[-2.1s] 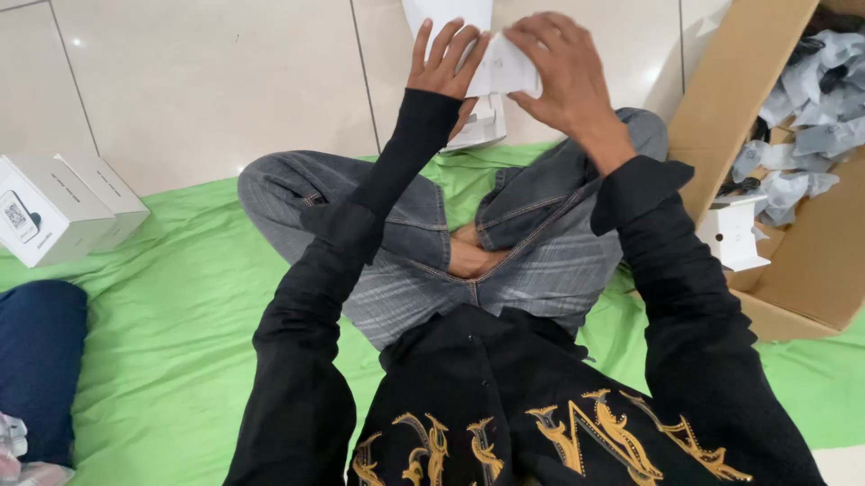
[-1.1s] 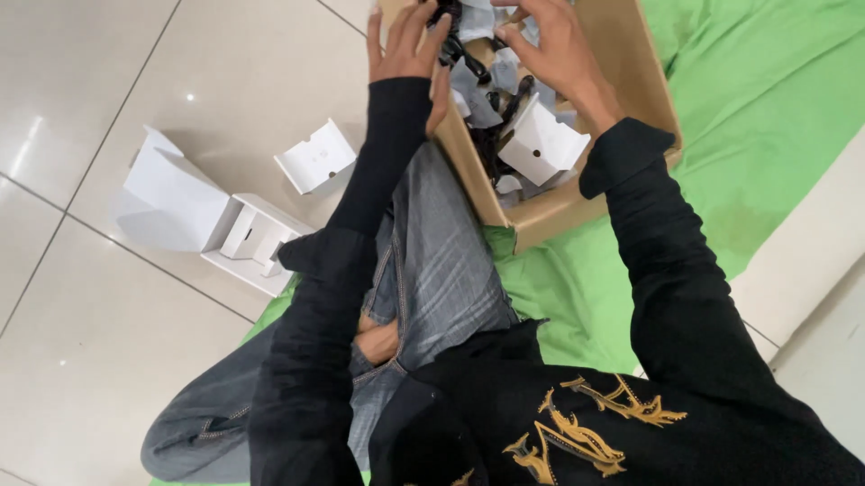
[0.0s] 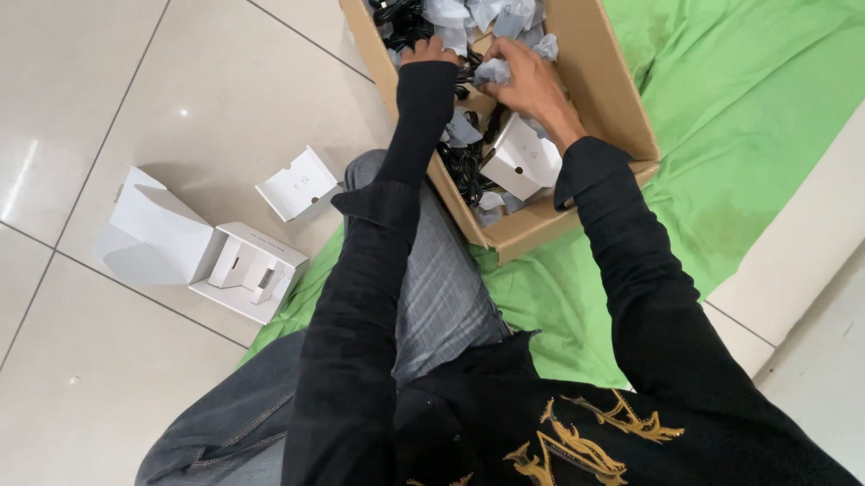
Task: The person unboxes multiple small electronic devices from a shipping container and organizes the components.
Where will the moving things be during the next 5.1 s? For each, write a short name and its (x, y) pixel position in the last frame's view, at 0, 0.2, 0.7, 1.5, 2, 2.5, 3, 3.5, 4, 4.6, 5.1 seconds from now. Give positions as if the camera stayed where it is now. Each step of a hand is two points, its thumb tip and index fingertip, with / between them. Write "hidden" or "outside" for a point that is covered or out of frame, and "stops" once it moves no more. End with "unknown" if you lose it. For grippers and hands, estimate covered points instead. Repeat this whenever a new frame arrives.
white product box with QR picture: (246, 271) (246, 271) (246, 271) (246, 271) (246, 271) (253, 251) (264, 260) (264, 251) (262, 243) (249, 286) (249, 286)
white cardboard insert: (299, 185) (299, 185) (299, 185) (299, 185) (299, 185) (299, 185) (299, 185) (299, 185) (286, 180) (208, 276) (216, 275)
coiled black cable: (468, 68) (468, 54) (262, 255) (220, 289) (188, 315) (188, 315) (188, 315) (188, 315) (188, 315) hidden hidden
plastic-wrapped adapter: (493, 73) (504, 48) (292, 148) (244, 285) (246, 303) (243, 267) (243, 256) (247, 248) (244, 242) hidden hidden
left hand: (455, 92)/(449, 70) (447, 70)/(447, 50) (265, 266)/(251, 259) (269, 304)/(197, 291) (268, 307)/(183, 280) (222, 261)/(178, 226) (272, 275)/(198, 241) (256, 257)/(202, 237) (263, 249)/(200, 231) (227, 296)/(159, 275) (234, 286)/(157, 285)
right hand: (484, 91)/(492, 62) (482, 72)/(494, 44) (298, 166)/(293, 139) (252, 294)/(238, 258) (269, 311)/(231, 297) (259, 268)/(236, 254) (250, 257)/(225, 246) (266, 250)/(234, 234) (330, 185)/(292, 137) (257, 262)/(191, 232) (235, 245)/(193, 199)

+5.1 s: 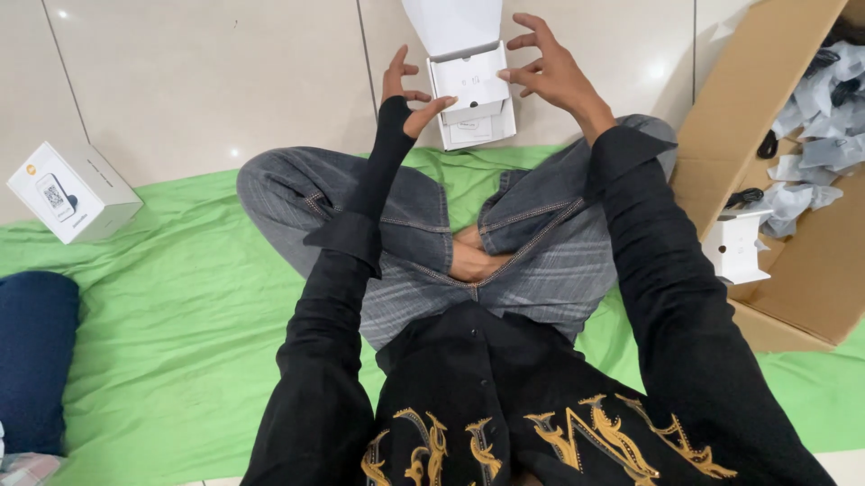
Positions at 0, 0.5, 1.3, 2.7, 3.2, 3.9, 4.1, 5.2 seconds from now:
white product box with QR picture: (473, 111) (474, 102) (467, 90) (480, 78) (475, 85) (477, 59) (483, 56) (3, 223)
left hand: (453, 105)/(404, 43) (459, 91)/(424, 33) (390, 35)/(413, 19) (455, 81)/(422, 45) (454, 146)/(436, 112) (457, 121)/(459, 57) (468, 121)/(464, 56) (12, 241)/outside
right hand: (502, 78)/(517, 15) (487, 102)/(498, 41) (542, 1)/(503, 14) (510, 60)/(520, 35) (514, 131)/(519, 98) (503, 112)/(504, 56) (501, 115)/(509, 51) (110, 243)/outside

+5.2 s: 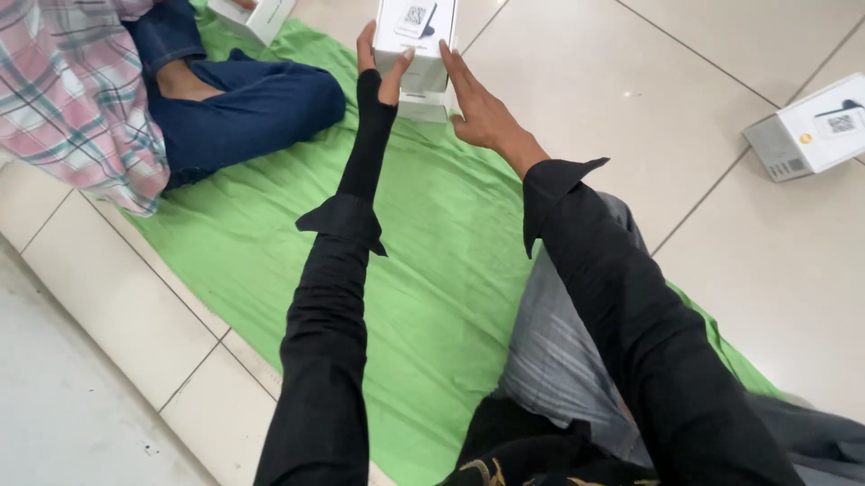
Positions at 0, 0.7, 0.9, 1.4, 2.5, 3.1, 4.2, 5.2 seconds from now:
white product box with QR picture: (414, 38) (444, 14) stops
white product box with QR picture: (814, 130) (814, 130) (814, 130) outside (790, 274) (806, 265) (810, 278) (802, 265)
left hand: (413, 54)/(381, 22) (427, 66)/(398, 28) (507, 50)/outside (805, 164)/(807, 100) (821, 268)/outside (757, 253)/(728, 225) (733, 297)/(765, 275) outside
right hand: (457, 116)/(448, 39) (516, 134)/(522, 59) (613, 123)/(643, 52) (839, 209)/outside (851, 320)/outside (842, 299)/(810, 292) (840, 314)/outside (810, 315)/(835, 297)

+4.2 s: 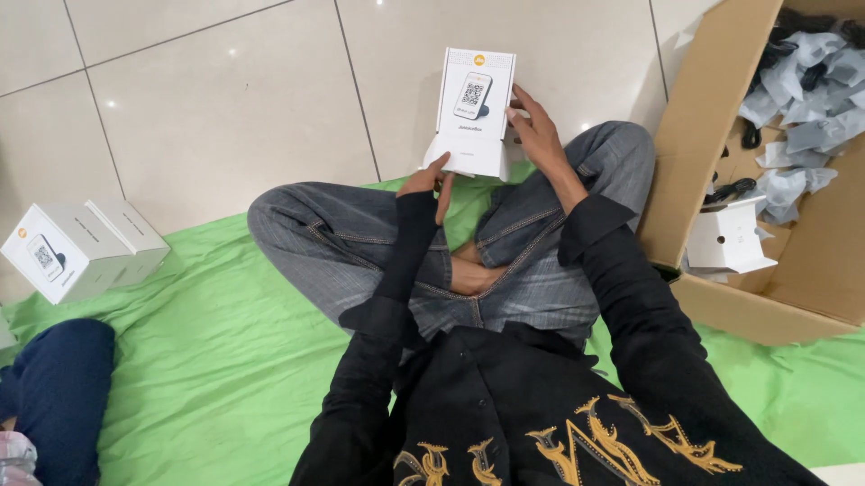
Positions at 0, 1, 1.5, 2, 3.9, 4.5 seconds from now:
white product box with QR picture: (473, 111) (458, 111) (452, 104) (467, 131) stops
white cardboard insert: hidden (455, 106) (455, 106) (473, 127) (569, 99) (569, 99)
left hand: (451, 179)/(442, 149) outside (458, 134)/(441, 89) (453, 152)/(459, 103) (776, 106)/(837, 70) (748, 98)/(780, 77)
right hand: (512, 108)/(517, 82) (497, 132)/(494, 105) (469, 127)/(452, 78) (485, 144)/(473, 104) (819, 119)/(839, 107) (733, 163)/(763, 139)

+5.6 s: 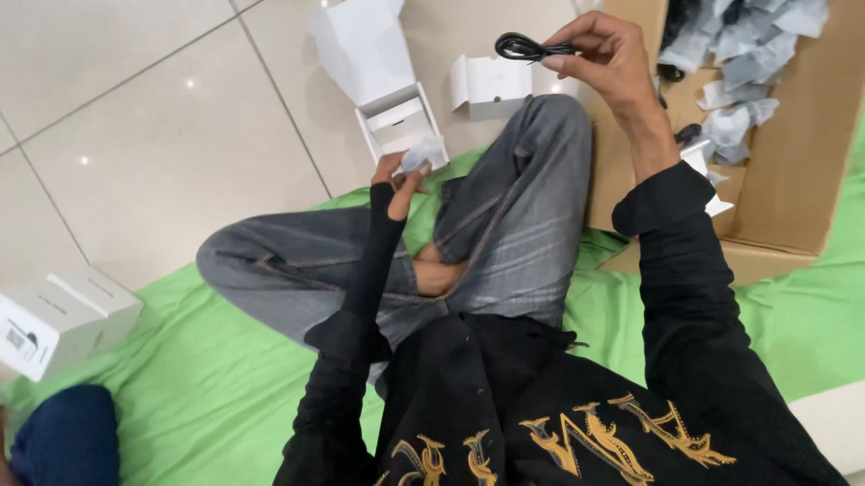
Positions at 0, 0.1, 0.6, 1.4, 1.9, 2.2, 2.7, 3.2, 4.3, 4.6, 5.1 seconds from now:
white product box with QR picture: (401, 131) (401, 131) (401, 131) (401, 131) (416, 146) (411, 151) (416, 147) (416, 142) (381, 163) stops
white cardboard insert: (492, 84) (492, 84) (492, 84) (492, 84) (492, 84) (492, 84) (492, 84) (500, 84) (445, 74) (388, 112) (388, 121)
coiled black cable: (530, 49) (470, 83) (388, 148) (388, 145) (388, 142) (388, 142) (388, 142) (388, 142) (388, 142) hidden hidden
plastic-wrapped adapter: (419, 157) (388, 145) (348, 129) (403, 153) (401, 142) (400, 133) (408, 130) (406, 129) (389, 136) hidden hidden
left hand: (422, 174)/(409, 152) (391, 163)/(380, 142) (360, 143)/(344, 128) (402, 147)/(401, 140) (381, 119)/(391, 85) (398, 143)/(389, 88) (407, 146)/(394, 87) (401, 141)/(392, 90) (386, 135)/(342, 71) (365, 145)/(332, 86) (378, 156)/(340, 94)
right hand: (557, 58)/(558, 42) (495, 85)/(497, 69) (403, 153)/(403, 142) (405, 171)/(391, 136) (411, 158)/(403, 127) (410, 143)/(403, 115) (415, 138)/(407, 116) (536, 102)/(538, 44) (483, 91)/(482, 36) (429, 127)/(408, 66) (428, 136)/(407, 63)

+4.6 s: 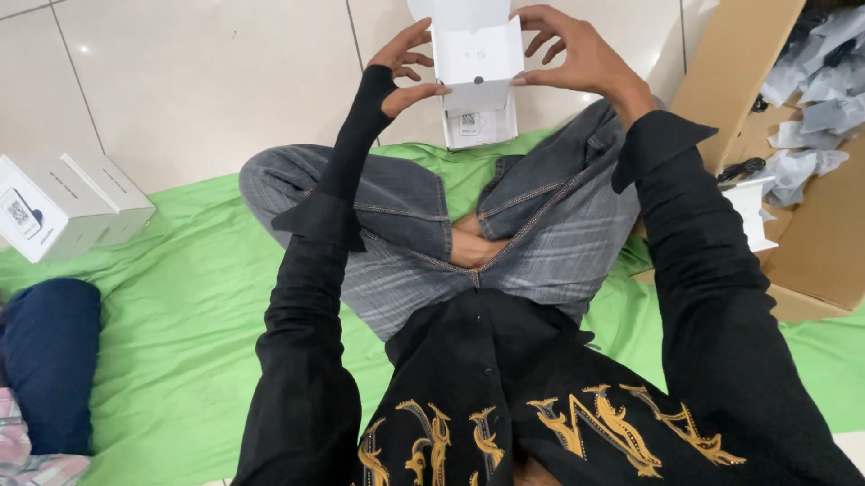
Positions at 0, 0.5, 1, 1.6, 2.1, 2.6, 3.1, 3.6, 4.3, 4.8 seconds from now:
white product box with QR picture: (478, 119) (478, 119) (478, 119) (478, 119) (471, 95) (472, 89) (480, 86) (475, 82) (467, 81) (466, 59)
white cardboard insert: (477, 62) (472, 72) (474, 76) (471, 77) (471, 83) (471, 83) hidden hidden hidden hidden
left hand: (442, 94)/(427, 21) (449, 109)/(428, 33) (448, 104)/(425, 46) (448, 97)/(430, 47) (437, 52)/(427, 30) (399, 28)/(424, 18) (438, 46)/(444, 38) (454, 89)/(426, 50) (451, 127)/(423, 92) (451, 115)/(429, 88)
right hand: (516, 88)/(513, 17) (509, 98)/(510, 15) (502, 86)/(513, 22) (495, 74)/(504, 34) (511, 32)/(501, 33) (535, 5)/(507, 22) (517, 31)/(502, 36) (499, 74)/(509, 24) (496, 104)/(512, 68) (499, 101)/(511, 71)

